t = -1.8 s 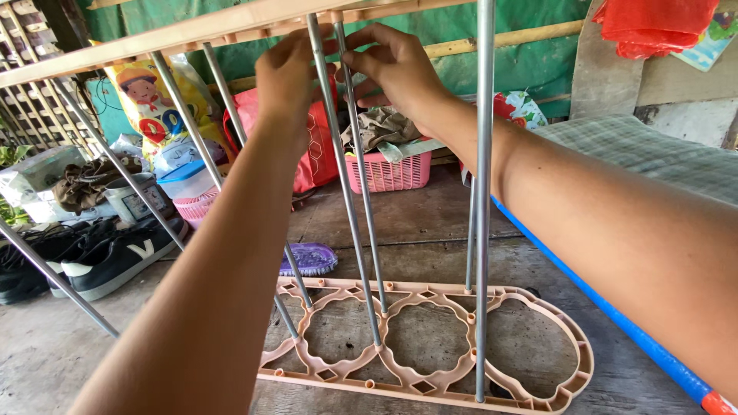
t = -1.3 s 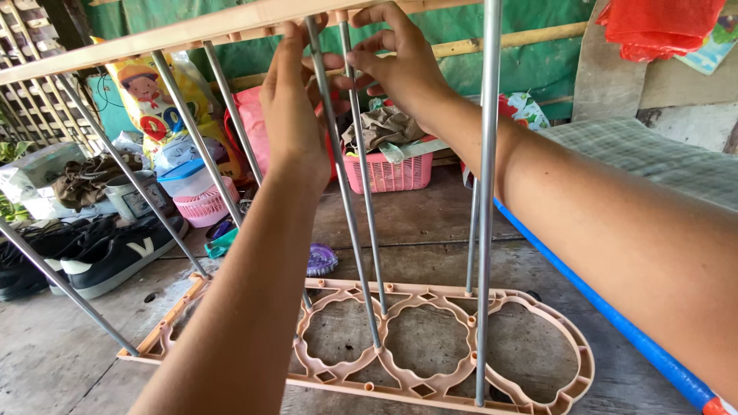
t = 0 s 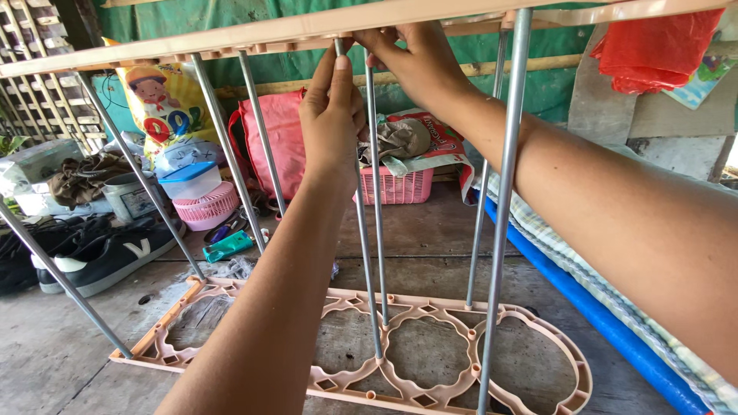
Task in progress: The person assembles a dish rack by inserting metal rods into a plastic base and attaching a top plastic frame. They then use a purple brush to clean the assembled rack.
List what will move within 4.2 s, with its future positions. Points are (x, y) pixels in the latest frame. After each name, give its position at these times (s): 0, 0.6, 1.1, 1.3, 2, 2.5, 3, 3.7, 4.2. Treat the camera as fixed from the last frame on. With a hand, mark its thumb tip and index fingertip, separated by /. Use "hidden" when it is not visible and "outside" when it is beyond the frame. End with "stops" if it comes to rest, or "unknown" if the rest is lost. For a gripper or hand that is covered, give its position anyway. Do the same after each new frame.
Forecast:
peach plastic top frame: (323, 28) (333, 29) (338, 33) (334, 32) (337, 30) (339, 30) (335, 33) (323, 30) (331, 28)
left hand: (346, 60)/(354, 36) (355, 63)/(348, 41) (356, 64)/(354, 39) (353, 63)/(355, 40) (352, 63)/(356, 41) (356, 57)/(360, 38) (352, 51)/(364, 47) (356, 42)/(349, 33) (355, 41)/(348, 33)
right hand: (353, 33)/(348, 31) (359, 29)/(351, 32) (360, 31)/(351, 35) (361, 32)/(349, 36) (363, 33)/(354, 30) (366, 31)/(354, 30) (365, 39)/(354, 33) (370, 53)/(361, 64) (372, 59)/(354, 59)

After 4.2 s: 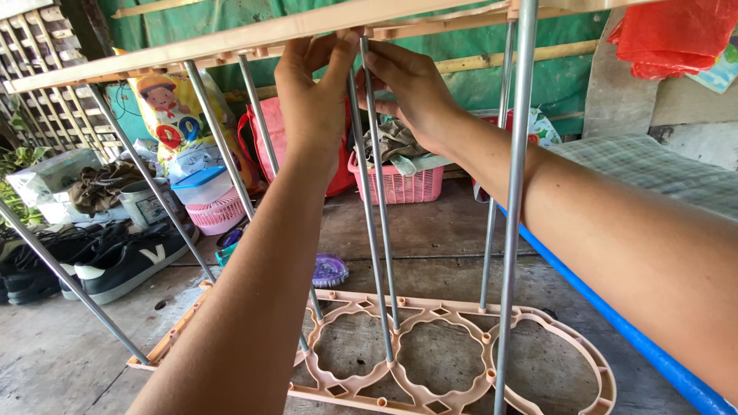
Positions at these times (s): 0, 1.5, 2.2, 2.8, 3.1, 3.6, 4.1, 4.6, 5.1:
peach plastic top frame: (323, 23) (233, 47) (93, 83) (47, 92) (45, 95) (102, 95) (62, 87) (184, 58) (277, 34)
peach plastic rack base: (384, 352) (384, 352) (374, 348) (360, 359) (364, 371) (371, 376) (371, 346) (337, 348) (337, 348)
silver metal rod: (369, 207) (409, 182) stops
left hand: (349, 36)/(342, 28) (344, 118)/(324, 88) (302, 383)/(294, 379) (338, 414)/(326, 414) (280, 299)/(273, 308) (256, 122)/(280, 118) (280, 122)/(287, 123) (293, 114)/(298, 112) (254, 55)/(244, 39)
right hand: (369, 54)/(351, 55) (515, 125)/(445, 146) (475, 370)/(467, 357) (507, 297)/(524, 277) (520, 272)/(567, 252) (528, 238)/(521, 235) (479, 224)/(514, 194) (278, 61)/(278, 45) (286, 55)/(280, 59)

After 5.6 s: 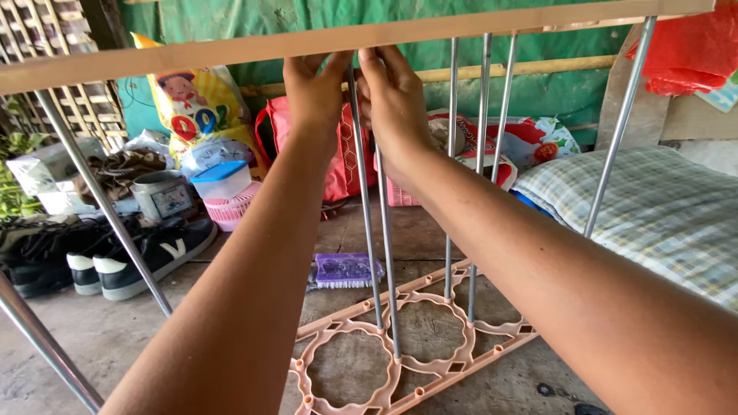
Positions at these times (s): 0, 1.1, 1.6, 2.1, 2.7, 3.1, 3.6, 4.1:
peach plastic top frame: (357, 37) (364, 42) (362, 39) (367, 35) (367, 31) (364, 32) (253, 51) (75, 65)
silver metal rod: (44, 344) (44, 344) (44, 344) (44, 344) (44, 344) (44, 344) (44, 344) (28, 346)
left hand: (345, 48)/(332, 43) (340, 49)/(352, 61) (341, 47)/(352, 61) (340, 55)/(351, 46) (340, 64)/(348, 62) (333, 115)/(334, 105) (218, 285)/(225, 277) (116, 367)/(124, 358)
right hand: (364, 49)/(353, 38) (362, 50)/(343, 54) (358, 45)/(342, 56) (355, 34)/(349, 22) (350, 50)/(350, 30) (355, 95)/(368, 55) (370, 255)/(373, 215) (367, 245)/(366, 211)

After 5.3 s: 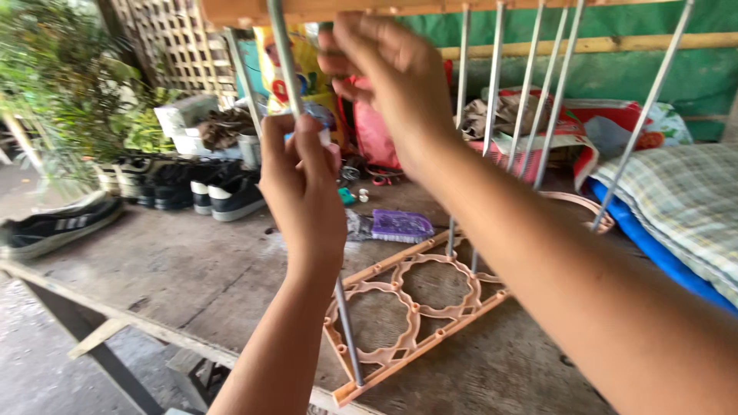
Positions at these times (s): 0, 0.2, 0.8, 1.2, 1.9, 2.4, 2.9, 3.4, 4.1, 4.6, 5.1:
peach plastic top frame: (427, 5) outside outside outside outside outside outside outside outside outside outside
silver metal rod: (323, 207) (311, 211) (313, 234) (313, 229) (314, 230) (310, 232) (315, 231) (320, 228) (327, 230) (329, 233) (336, 236)
left hand: (307, 119)/(316, 136) (286, 83)/(296, 97) (271, 30)/(275, 48) (275, 23)/(277, 45) (271, 24)/(256, 29) (264, 20)/(253, 41) (270, 20)/(232, 11) (273, 23)/outside outside outside outside
right hand: (348, 39)/(339, 35) outside outside outside outside/(287, 3) outside outside/(281, 11) outside/(289, 9) (275, 17)/outside (274, 5)/(265, 10) outside/(266, 9)

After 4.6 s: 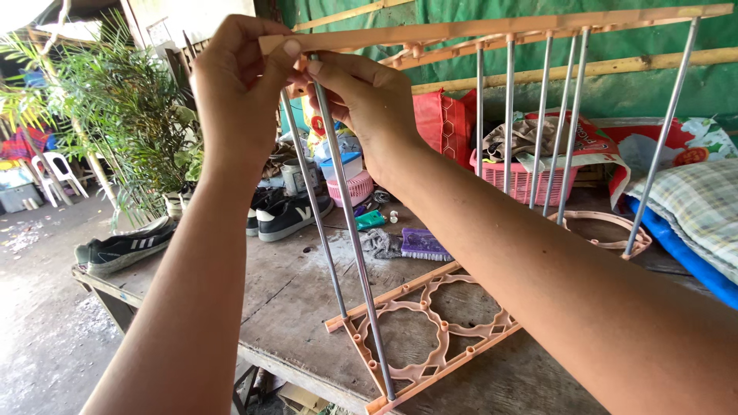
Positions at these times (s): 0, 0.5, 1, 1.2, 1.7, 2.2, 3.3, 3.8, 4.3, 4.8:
peach plastic top frame: (487, 31) (498, 28) (494, 27) (497, 27) (493, 30) (487, 33) (467, 21) (463, 23) (463, 23) (457, 25)
silver metal rod: (353, 233) (357, 235) (364, 233) (365, 232) (365, 229) (346, 200) stops
left hand: (293, 43)/(284, 35) (295, 40)/(285, 34) (297, 35)/(290, 37) (305, 38)/(291, 36) (313, 43)/(297, 36) (248, 31)/(289, 48) (280, 90)/(276, 87) (283, 89)/(276, 76) (288, 85)/(290, 83) (290, 88)/(257, 59)
right hand: (314, 65)/(307, 68) (314, 58)/(308, 67) (320, 65)/(310, 68) (322, 64)/(314, 64) (323, 63)/(314, 73) (325, 75)/(315, 81) (296, 63)/(296, 68) (293, 63)/(292, 74) (295, 67)/(306, 84) (292, 72)/(303, 88)

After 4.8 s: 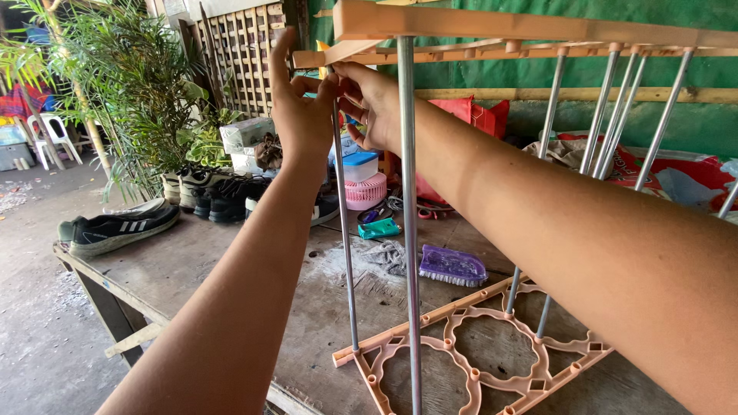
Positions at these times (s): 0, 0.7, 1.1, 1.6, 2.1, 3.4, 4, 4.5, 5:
peach plastic top frame: (530, 32) (557, 33) (574, 42) (587, 44) (573, 45) (456, 63) (504, 45) (480, 60) (430, 59)
peach plastic rack base: (498, 344) (502, 338) (515, 338) (524, 331) (515, 330) (486, 333) stops
silver metal rod: (345, 216) (339, 218) (341, 217) (345, 223) (345, 221) (324, 182) stops
left hand: (334, 83)/(300, 44) (311, 49)/(320, 39) (343, 102)/(312, 37) (327, 93)/(325, 55) (319, 103)/(313, 57) (346, 236)/(328, 200) (506, 80)/(484, 36) (515, 77)/(499, 54) (489, 82)/(492, 52)
right hand: (336, 64)/(345, 84) (447, 79)/(459, 73) (364, 98)/(394, 6) (401, 98)/(404, 35) (373, 123)/(408, 27) (486, 202)/(483, 190) (524, 90)/(544, 30) (519, 95)/(531, 48) (528, 81)/(537, 42)

